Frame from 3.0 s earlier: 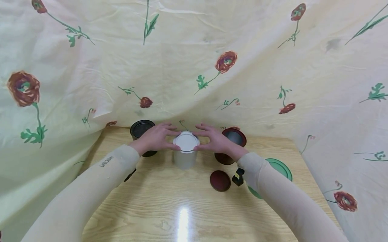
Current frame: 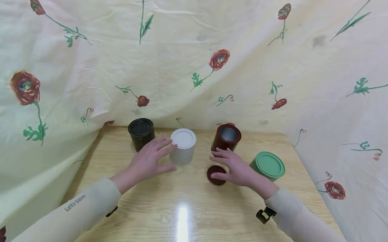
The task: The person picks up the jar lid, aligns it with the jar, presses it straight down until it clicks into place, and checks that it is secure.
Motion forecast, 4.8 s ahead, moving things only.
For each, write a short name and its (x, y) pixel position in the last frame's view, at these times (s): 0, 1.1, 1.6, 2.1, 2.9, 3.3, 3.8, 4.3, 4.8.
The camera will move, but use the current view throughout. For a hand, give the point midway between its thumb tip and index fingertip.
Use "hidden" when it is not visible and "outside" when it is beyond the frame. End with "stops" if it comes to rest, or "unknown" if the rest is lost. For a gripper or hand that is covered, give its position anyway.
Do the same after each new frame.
dark red round jar lid: (216, 175) (216, 175) (216, 175) (217, 175) (215, 178) (211, 182) (207, 187) stops
left hand: (182, 158) (204, 182) (216, 176) (219, 173) (216, 178) (212, 181) (209, 187) (207, 188) (208, 190)
right hand: (217, 167) (227, 184) (228, 180) (227, 176) (226, 179) (223, 182) (219, 187) stops

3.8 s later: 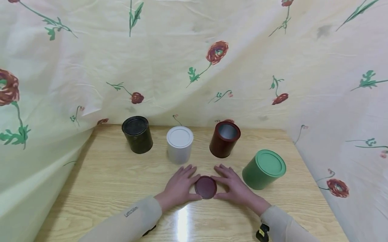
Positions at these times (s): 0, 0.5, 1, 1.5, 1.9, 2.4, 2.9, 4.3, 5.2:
dark red round jar lid: (206, 187) (204, 189) (205, 189) (205, 190) (205, 190) (203, 185) (202, 183) (206, 149) (225, 132)
left hand: (207, 187) (206, 188) (206, 190) (206, 190) (206, 190) (205, 187) (203, 184) (207, 149) (226, 131)
right hand: (218, 187) (217, 189) (217, 189) (217, 189) (216, 189) (216, 185) (215, 183) (220, 150) (240, 133)

